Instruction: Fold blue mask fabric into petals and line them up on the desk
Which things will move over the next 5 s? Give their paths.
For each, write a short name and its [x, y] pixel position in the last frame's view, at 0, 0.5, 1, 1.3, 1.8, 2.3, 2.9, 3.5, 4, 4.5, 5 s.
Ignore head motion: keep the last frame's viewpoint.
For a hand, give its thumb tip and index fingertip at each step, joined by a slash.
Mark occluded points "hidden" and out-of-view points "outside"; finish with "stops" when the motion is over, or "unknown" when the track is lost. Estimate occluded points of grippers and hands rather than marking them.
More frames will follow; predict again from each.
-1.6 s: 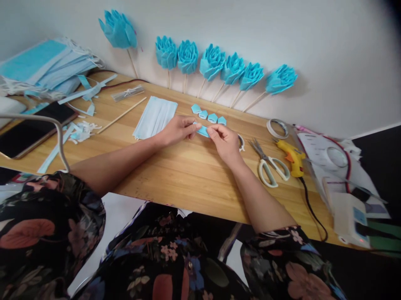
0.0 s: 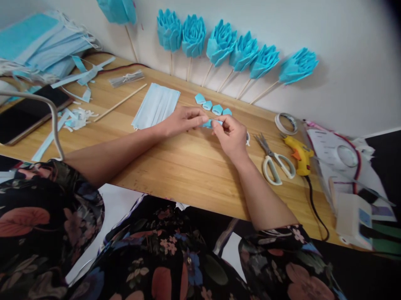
left hand: [211, 118]/[206, 123] [207, 116]/[197, 123] [210, 120]/[200, 126] [208, 124]/[202, 126] [207, 120]/[198, 125] [212, 117]/[211, 117] [208, 120]/[200, 125] [209, 111]/[198, 120] [205, 95]/[195, 116] [209, 120]/[201, 123] [208, 110]/[196, 121]
right hand: [211, 121]/[210, 127] [214, 123]/[210, 114] [210, 123]/[207, 118] [207, 124]/[206, 125] [211, 119]/[208, 121] [218, 114]/[211, 115] [207, 123]/[208, 128] [208, 121]/[211, 128] [208, 120]/[209, 125] [208, 120]/[208, 125] [216, 118]/[209, 109]

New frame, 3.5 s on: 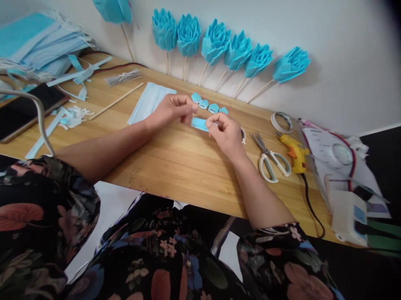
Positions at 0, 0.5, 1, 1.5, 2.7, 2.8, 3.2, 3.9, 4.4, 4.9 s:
small blue and white mask fabric piece: [202, 124] [200, 122] [204, 119] [203, 115] [202, 120] [201, 121] [199, 118] [197, 129] [197, 146] [196, 147]
left hand: [204, 108]/[194, 118] [200, 93]/[191, 114] [205, 118]/[197, 121] [203, 108]/[192, 119] [203, 103]/[198, 111] [204, 106]/[200, 108] [202, 107]/[197, 109] [198, 96]/[204, 111] [204, 109]/[203, 112] [199, 100]/[198, 109]
right hand: [204, 119]/[207, 126] [204, 118]/[206, 123] [204, 118]/[204, 124] [211, 116]/[205, 107] [213, 113]/[212, 130] [212, 113]/[212, 131] [216, 112]/[207, 130] [210, 114]/[206, 122] [206, 116]/[204, 123] [197, 148]/[196, 144]

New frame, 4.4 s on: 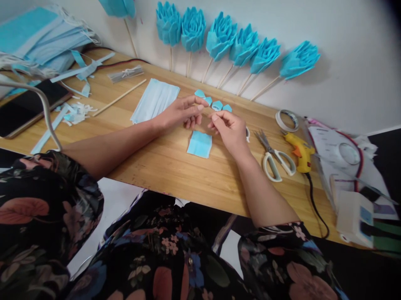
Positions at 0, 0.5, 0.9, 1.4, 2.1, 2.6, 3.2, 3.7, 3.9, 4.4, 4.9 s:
small blue and white mask fabric piece: [200, 144] [199, 145] [209, 122] [213, 119] [206, 116] [206, 112] [207, 113] [208, 111] [209, 110] [205, 113] [204, 117]
left hand: [208, 105]/[206, 109] [203, 97]/[201, 106] [208, 101]/[207, 113] [204, 98]/[210, 106] [208, 111]/[201, 116] [208, 114]/[204, 111] [203, 108]/[207, 110] [210, 112]/[206, 111] [208, 110]/[205, 109] [205, 101]/[206, 107] [207, 118]/[191, 124]
right hand: [210, 113]/[208, 120] [200, 146]/[199, 142] [208, 116]/[202, 117] [220, 101]/[207, 104] [228, 103]/[205, 116] [209, 117]/[210, 126] [210, 111]/[209, 120] [210, 113]/[213, 121] [214, 111]/[214, 110] [209, 113]/[209, 115] [207, 115]/[207, 123]

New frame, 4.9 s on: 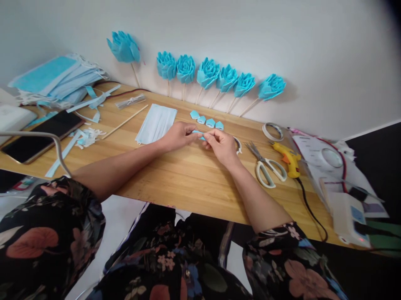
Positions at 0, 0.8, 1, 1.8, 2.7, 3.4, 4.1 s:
small blue and white mask fabric piece: [200, 135] [201, 131] [203, 132] [207, 131] [204, 129] [205, 130] [202, 137]
left hand: [202, 135]/[189, 141] [197, 117]/[198, 129] [197, 121]/[201, 121] [201, 132]/[202, 126] [202, 123]/[194, 125] [202, 126]/[195, 128] [204, 133]/[199, 132]
right hand: [202, 133]/[202, 139] [208, 129]/[208, 136] [211, 125]/[211, 137] [213, 122]/[216, 136] [219, 117]/[211, 134] [209, 129]/[208, 128] [202, 134]/[205, 136]

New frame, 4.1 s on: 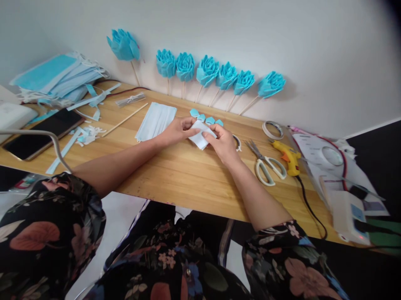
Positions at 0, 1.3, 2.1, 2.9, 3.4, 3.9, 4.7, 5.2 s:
left hand: [204, 130]/[198, 130] [197, 126]/[196, 129] [197, 127]/[197, 128] [201, 129]/[200, 129] [199, 132]/[197, 133] [199, 127]/[192, 130] [203, 126]/[194, 129] [198, 119]/[200, 129]
right hand: [202, 131]/[205, 134] [204, 129]/[203, 128] [206, 129]/[205, 127] [203, 131]/[202, 130] [202, 132]/[201, 132] [205, 130]/[205, 130] [199, 135]/[198, 133] [196, 139]/[199, 138]

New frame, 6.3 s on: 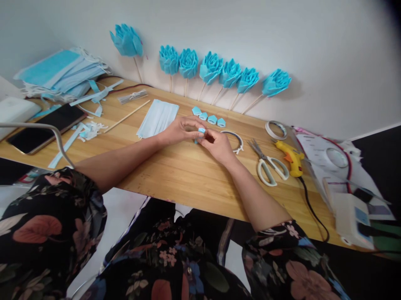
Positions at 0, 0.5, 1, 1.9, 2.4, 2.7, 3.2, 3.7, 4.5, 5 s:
left hand: [206, 137]/[204, 134] [205, 128]/[200, 130] [203, 119]/[198, 125] [204, 140]/[206, 134] [204, 139]/[206, 134] [201, 118]/[205, 124] [204, 134]/[208, 129] [204, 138]/[209, 127] [202, 132]/[210, 120] [198, 116]/[210, 121]
right hand: [196, 138]/[200, 141] [197, 137]/[198, 139] [199, 132]/[199, 137] [196, 137]/[201, 142] [196, 137]/[197, 138] [198, 138]/[200, 139] [197, 136]/[199, 138] [196, 137]/[200, 139] [198, 138]/[200, 134] [195, 138]/[196, 130]

